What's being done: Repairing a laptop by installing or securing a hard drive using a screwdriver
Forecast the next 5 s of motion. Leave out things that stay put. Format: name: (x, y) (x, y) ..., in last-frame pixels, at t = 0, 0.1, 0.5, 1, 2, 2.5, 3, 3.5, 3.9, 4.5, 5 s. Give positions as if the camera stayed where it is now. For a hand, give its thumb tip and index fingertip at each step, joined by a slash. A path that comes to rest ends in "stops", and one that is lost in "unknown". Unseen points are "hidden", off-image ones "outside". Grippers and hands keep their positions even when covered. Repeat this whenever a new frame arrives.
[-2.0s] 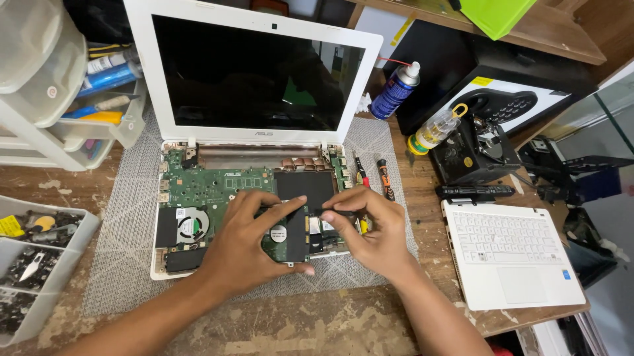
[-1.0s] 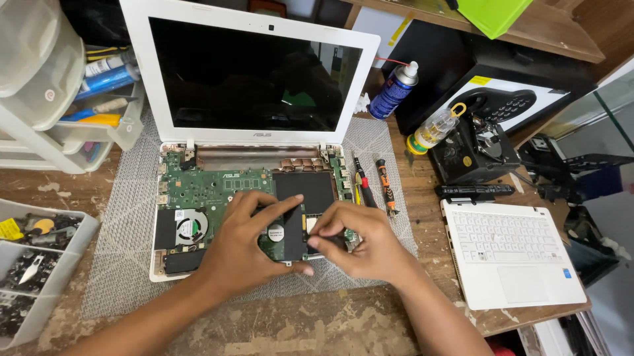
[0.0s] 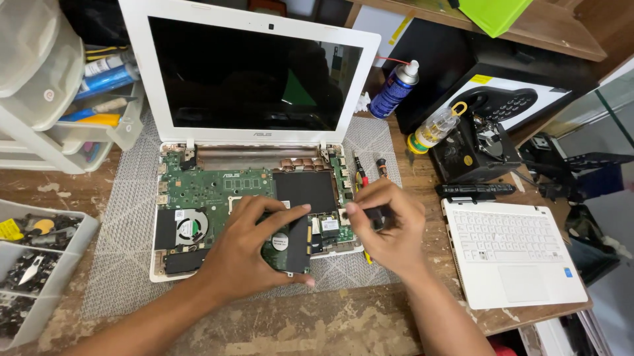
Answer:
laptop hard drive: (281, 242) (278, 239) (272, 235) (274, 234) (276, 237) (277, 238) (277, 238) (274, 239) (271, 236) (269, 236) (267, 232)
yellow-handled brush: (366, 247) (366, 247) (366, 247) (366, 247) (392, 234) (354, 217) (335, 212) (333, 204) (290, 234) (282, 236) (283, 219)
small black brush: (374, 215) (365, 212) (356, 211) (375, 223) hidden hidden hidden hidden hidden hidden hidden
left hand: (310, 289)/(307, 209) (310, 285)/(303, 203) (304, 283)/(290, 196) (305, 278)/(293, 196) (307, 281)/(298, 201) (308, 283)/(299, 202) (309, 283)/(300, 201) (305, 291)/(295, 200) (301, 288)/(289, 198) (297, 287)/(288, 198) (298, 281)/(285, 194)
right hand: (349, 207)/(361, 214) (339, 210)/(348, 216) (335, 213)/(337, 207) (368, 212)/(374, 216) (344, 220)/(364, 220) (359, 210)/(369, 215) (326, 230)/(323, 222) (331, 219)/(345, 218) (317, 233)/(333, 233) (317, 236)/(338, 236) (336, 216)/(350, 217)

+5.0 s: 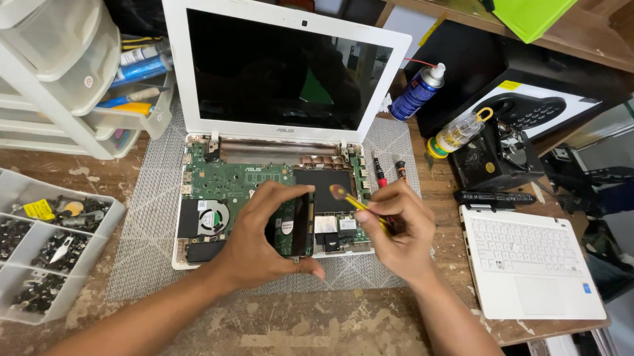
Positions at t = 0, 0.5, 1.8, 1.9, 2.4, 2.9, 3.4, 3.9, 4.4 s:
laptop hard drive: (290, 226) (290, 224) (300, 240) (301, 241) (294, 226) (291, 226) (294, 232) (292, 227) (288, 221)
yellow-handled brush: (366, 210) (347, 218) (354, 221) (355, 222) (346, 228) (346, 229) (350, 223) (348, 229) (346, 234)
left hand: (319, 277)/(309, 190) (322, 272)/(308, 186) (325, 294)/(317, 206) (326, 295)/(321, 205) (323, 276)/(312, 188) (323, 275)/(312, 187) (321, 282)/(316, 194) (322, 276)/(315, 191) (319, 266)/(307, 184)
right hand: (359, 215)/(373, 217) (338, 224)/(348, 220) (344, 224)/(353, 223) (344, 224)/(351, 224) (340, 230)/(347, 230) (338, 231)/(344, 237) (341, 222)/(345, 229) (336, 230)/(349, 239) (336, 236)/(346, 244)

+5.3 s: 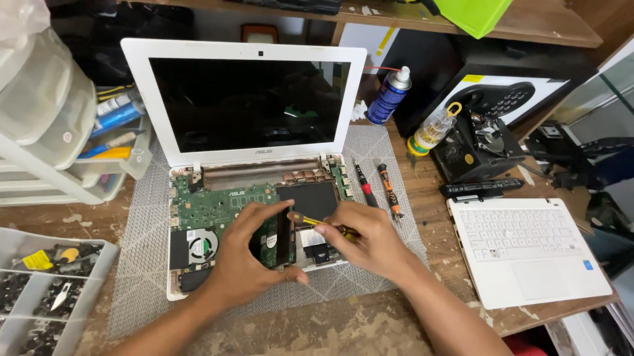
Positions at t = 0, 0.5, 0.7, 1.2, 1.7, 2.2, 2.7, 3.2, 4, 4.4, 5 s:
laptop hard drive: (274, 240) (274, 244) (274, 246) (274, 242) (281, 249) (278, 248) (279, 250) (279, 247) (281, 246) (284, 246) (287, 246)
yellow-handled brush: (330, 226) (329, 226) (328, 234) (324, 233) (338, 217) (327, 239) (329, 237) (329, 251) (358, 226) (374, 241) (374, 237)
left hand: (306, 280)/(290, 202) (306, 286)/(291, 204) (306, 290)/(292, 207) (304, 287)/(289, 205) (311, 298)/(299, 215) (309, 295)/(298, 212) (309, 297)/(299, 215) (314, 279)/(296, 210) (314, 275)/(299, 211) (306, 275)/(298, 208) (306, 281)/(301, 211)
right hand: (319, 230)/(330, 239) (318, 230)/(329, 234) (319, 237)/(327, 242) (315, 237)/(324, 241) (330, 219)/(332, 215) (320, 240)/(322, 240) (319, 237)/(319, 238) (319, 254)/(321, 257) (345, 209)/(353, 216) (357, 212)/(367, 216) (400, 212)/(403, 211)

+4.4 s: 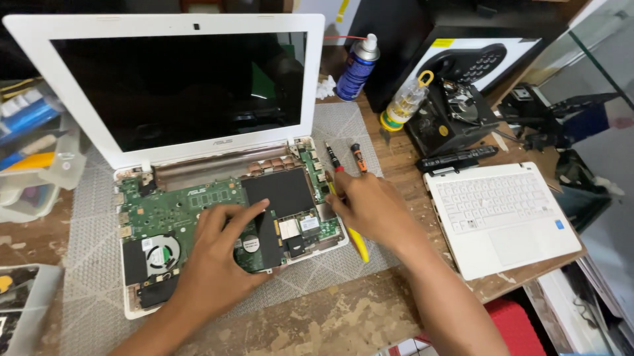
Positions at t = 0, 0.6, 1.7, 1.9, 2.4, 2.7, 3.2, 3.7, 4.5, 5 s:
orange and black screwdriver: (360, 160) (360, 160) (353, 159) (324, 161) (232, 228) (224, 225) stops
left hand: (281, 270)/(264, 201) (282, 275)/(269, 203) (288, 286)/(271, 208) (288, 286)/(273, 208) (264, 238)/(268, 231) (256, 235)/(262, 226) (256, 235)/(263, 231) (253, 235)/(260, 234) (252, 238)/(255, 237) (257, 236)/(260, 231)
right hand: (330, 198)/(341, 200) (375, 192)/(379, 191) (364, 183)/(366, 166) (337, 196)/(346, 186) (273, 251)/(269, 237) (280, 237)/(271, 227) (284, 229)/(274, 227) (307, 205)/(305, 208) (406, 172)/(393, 175) (288, 228)/(281, 222)

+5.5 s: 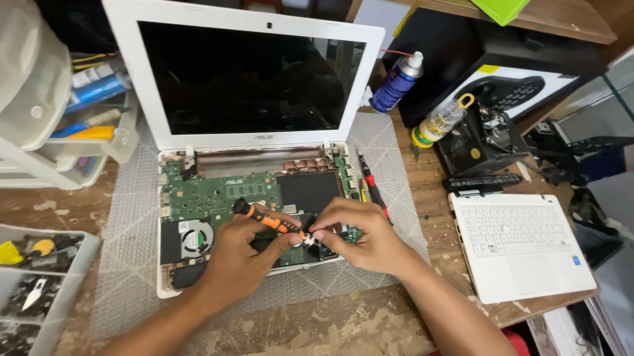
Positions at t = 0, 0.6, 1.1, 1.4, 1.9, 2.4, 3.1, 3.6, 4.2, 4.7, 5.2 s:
orange and black screwdriver: (269, 220) (257, 223) (255, 223) (255, 223) (263, 224) (266, 232) (266, 237) (279, 253) (256, 232) stops
left hand: (299, 235)/(299, 231) (290, 234)/(290, 234) (287, 234)/(287, 236) (289, 236)/(290, 238) (291, 232)/(295, 228) (297, 239)/(304, 219) (298, 239)/(302, 224) (305, 255)/(312, 241) (288, 237)/(294, 229) (286, 234)/(289, 227) (292, 241)/(295, 229)
right hand: (315, 235)/(309, 233) (424, 190)/(417, 190) (432, 193)/(424, 193) (430, 194)/(426, 198) (386, 183)/(380, 189) (321, 236)/(314, 220) (312, 231)/(311, 222) (315, 234)/(317, 234) (419, 178)/(425, 182) (427, 183)/(423, 166) (425, 188)/(421, 167)

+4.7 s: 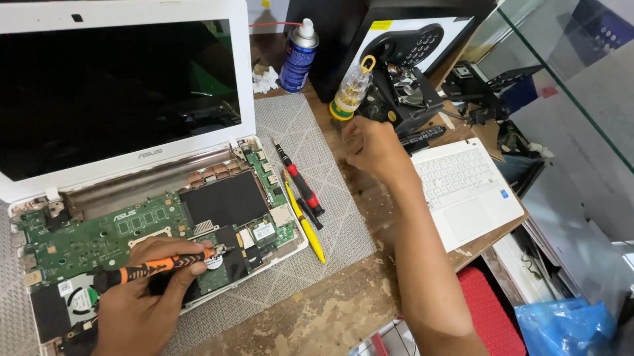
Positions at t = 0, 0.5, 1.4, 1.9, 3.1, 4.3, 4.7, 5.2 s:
orange and black screwdriver: (157, 267) (162, 268) (181, 260) (296, 109) (298, 126) stops
left hand: (198, 262)/(200, 252) (207, 268)/(208, 253) (216, 274)/(212, 269) (227, 273)/(216, 233) (236, 292)/(218, 230) (240, 296)/(214, 229) (242, 297)/(205, 231) (242, 299)/(200, 236)
right hand: (353, 159)/(345, 143) (353, 164)/(345, 143) (217, 286)/(212, 263) (307, 134)/(314, 138) (352, 157)/(350, 157) (271, 192)/(277, 191) (266, 199)/(266, 198) (243, 275)/(236, 268)

